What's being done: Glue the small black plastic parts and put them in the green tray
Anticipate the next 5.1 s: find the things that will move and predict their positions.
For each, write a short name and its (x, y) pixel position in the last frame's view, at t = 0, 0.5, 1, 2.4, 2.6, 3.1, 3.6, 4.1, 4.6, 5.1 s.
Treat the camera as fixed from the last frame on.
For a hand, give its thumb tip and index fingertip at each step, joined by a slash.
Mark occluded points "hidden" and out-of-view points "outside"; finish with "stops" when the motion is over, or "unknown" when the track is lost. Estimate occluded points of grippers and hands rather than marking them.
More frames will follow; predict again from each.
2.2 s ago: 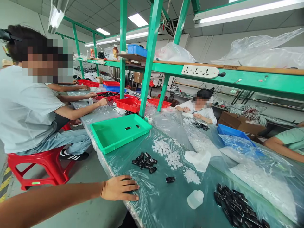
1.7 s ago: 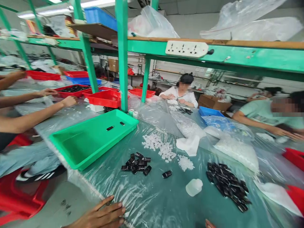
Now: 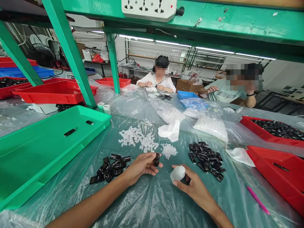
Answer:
small black plastic part: (156, 160) (158, 163) (162, 172) (163, 176) stops
translucent glue squeeze bottle: (178, 174) (185, 170) (194, 167) (187, 178) (187, 177) (187, 179) (186, 181) stops
left hand: (156, 154)/(161, 157) (156, 157)/(162, 159) (165, 175)/(167, 170) (166, 181)/(168, 174) (166, 181)/(168, 174) (164, 180)/(167, 174) (163, 181)/(165, 178) (164, 179)/(170, 176) (163, 180)/(167, 176) (165, 181)/(167, 176)
right hand: (175, 180)/(172, 167) (180, 174)/(177, 163) (200, 165)/(191, 163) (187, 176)/(184, 171) (186, 175)/(184, 170) (185, 177)/(184, 171) (183, 181)/(183, 173) stops

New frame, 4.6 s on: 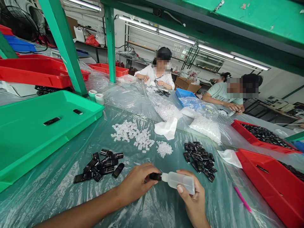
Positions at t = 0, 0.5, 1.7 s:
translucent glue squeeze bottle: (180, 182) (180, 183) (183, 172)
right hand: (178, 183)/(178, 175) (180, 184)/(179, 175) (191, 170)/(183, 166)

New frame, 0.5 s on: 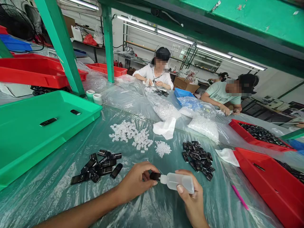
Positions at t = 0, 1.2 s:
translucent glue squeeze bottle: (179, 182) (181, 171)
right hand: (178, 183)/(177, 175) (190, 169)/(181, 165)

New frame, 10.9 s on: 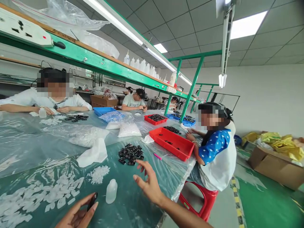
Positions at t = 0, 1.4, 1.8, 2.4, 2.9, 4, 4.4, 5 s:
small black plastic part: hidden hidden hidden (80, 202) (60, 208) (77, 208) (84, 206) (88, 204)
translucent glue squeeze bottle: (112, 191) (112, 191) (112, 191) (121, 177) (118, 178) stops
tiny white plastic insert: hidden hidden hidden hidden hidden (94, 192) (93, 197) (91, 199)
right hand: (136, 177)/(137, 162) (146, 163)/(144, 158) (107, 208)/(112, 176) (123, 181)/(125, 167) (95, 195)/(84, 198) (97, 193)/(96, 190) (98, 198)/(93, 196) (96, 200)/(90, 198)

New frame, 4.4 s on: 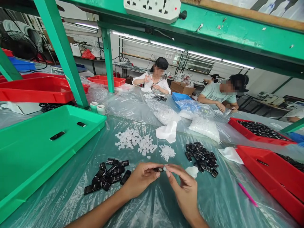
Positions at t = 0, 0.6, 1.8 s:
small black plastic part: (158, 169) (160, 170) (153, 163)
left hand: (162, 174)/(167, 167) (162, 171)/(165, 182) (157, 164)/(159, 169)
right hand: (168, 173)/(165, 168) (166, 172)/(162, 166) (169, 163)/(163, 160)

